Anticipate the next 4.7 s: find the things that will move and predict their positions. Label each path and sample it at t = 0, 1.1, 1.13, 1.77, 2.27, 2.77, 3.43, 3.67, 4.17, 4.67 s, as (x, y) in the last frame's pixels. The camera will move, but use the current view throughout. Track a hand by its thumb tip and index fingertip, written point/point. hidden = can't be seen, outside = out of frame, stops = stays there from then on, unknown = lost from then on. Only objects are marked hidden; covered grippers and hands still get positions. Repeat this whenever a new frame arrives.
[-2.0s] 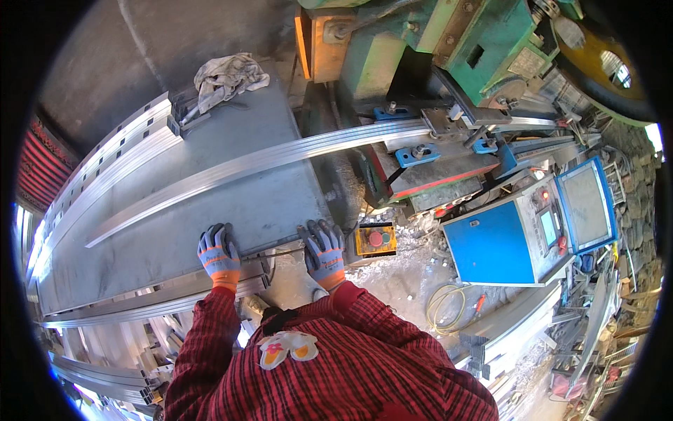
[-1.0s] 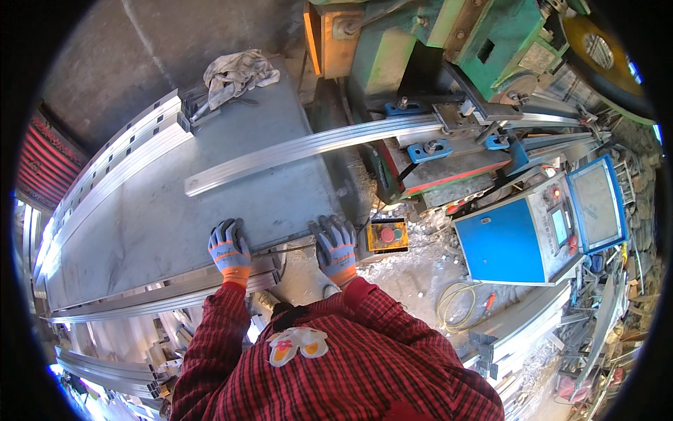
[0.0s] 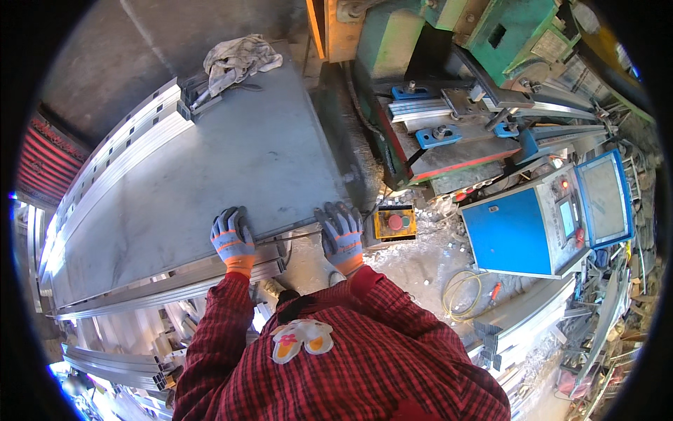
left hand: (243, 228)/(238, 210) (240, 225)/(237, 210) (240, 225)/(237, 210) (242, 228)/(234, 212) (246, 247)/(233, 227) stops
right hand: (326, 236)/(318, 210) (397, 244)/(401, 226) (401, 245)/(407, 226) (397, 237)/(403, 217) (310, 234)/(306, 205) (317, 232)/(308, 209) stops

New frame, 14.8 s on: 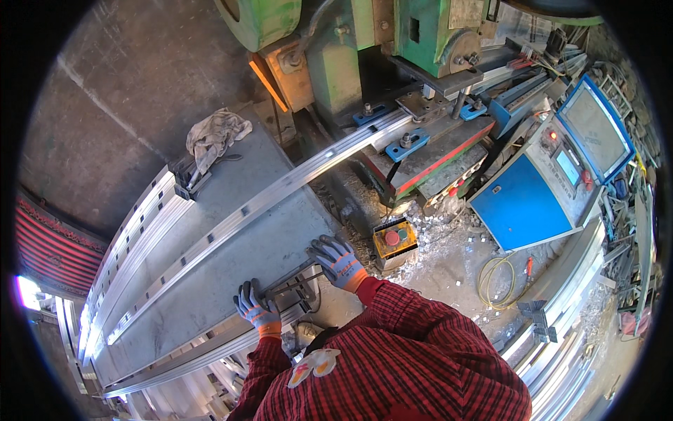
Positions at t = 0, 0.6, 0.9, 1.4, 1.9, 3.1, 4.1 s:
right hand: (325, 269)/(309, 250) (325, 269)/(309, 250) (325, 268)/(310, 251) (327, 266)/(311, 247) (334, 259)/(320, 238) (329, 264)/(315, 242) (330, 264)/(316, 242)

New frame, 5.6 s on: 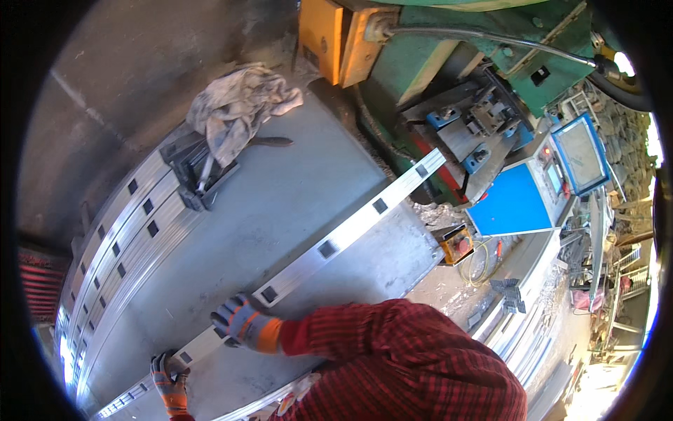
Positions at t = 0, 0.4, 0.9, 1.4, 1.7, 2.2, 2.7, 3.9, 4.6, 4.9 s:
aluminum rail with square holes: (213, 337) (199, 342) (173, 347) (158, 378) (134, 382) (109, 373) (98, 328) (124, 259) (101, 276) (115, 227)
plain aluminum rail: hidden hidden hidden hidden hidden hidden hidden hidden (209, 417) (214, 399)
left hand: (188, 370)/(170, 351) (182, 370)/(160, 359) (210, 365)/(209, 351) (187, 384)/(192, 366) (139, 395)/(138, 381) (97, 389)/(102, 378) (89, 370)/(88, 358) (159, 366)/(157, 352) (210, 413)/outside (218, 386)/(224, 394)
right hand: (234, 335)/(225, 316) (249, 332)/(232, 306) (373, 222)/(357, 194) (434, 199)/(419, 166) (369, 255)/(342, 223) (230, 334)/(173, 312) (160, 272)/(142, 243) (200, 155)/(196, 138) (174, 174)/(166, 153) (230, 365)/(214, 363)

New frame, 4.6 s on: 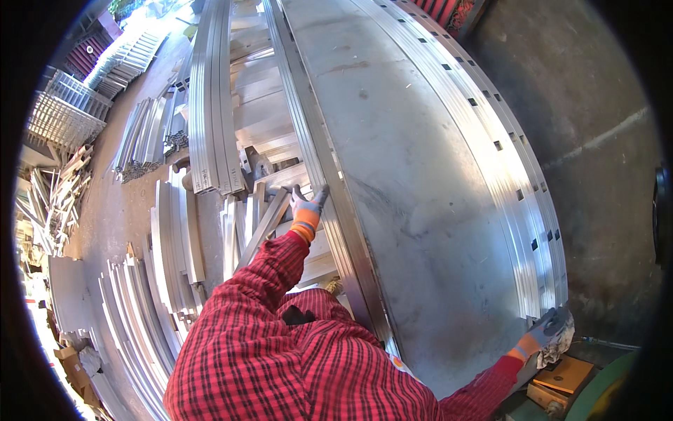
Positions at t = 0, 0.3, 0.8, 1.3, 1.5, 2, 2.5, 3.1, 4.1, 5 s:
plain aluminum rail: (313, 174) (319, 180) (303, 182) (305, 166) (306, 167) (371, 152) (398, 161) (434, 247) (444, 271) (430, 287)
left hand: (326, 186)/(295, 182) (338, 199)/(318, 193) (317, 203)/(318, 198) (317, 187)/(333, 189) (320, 189)/(336, 193) (388, 170)/(390, 183) (411, 186)/(410, 193) (417, 218)/(440, 209) (430, 224)/(452, 229) (407, 257)/(445, 237)
right hand: (554, 310)/(564, 307) (446, 315)/(456, 303) (367, 331)/(368, 320) (362, 339)/(372, 324) (364, 345)/(378, 330) (407, 355)/(431, 336) (439, 350)/(458, 339) (437, 346)/(459, 337) (456, 333)/(466, 328) (422, 331)/(447, 322)

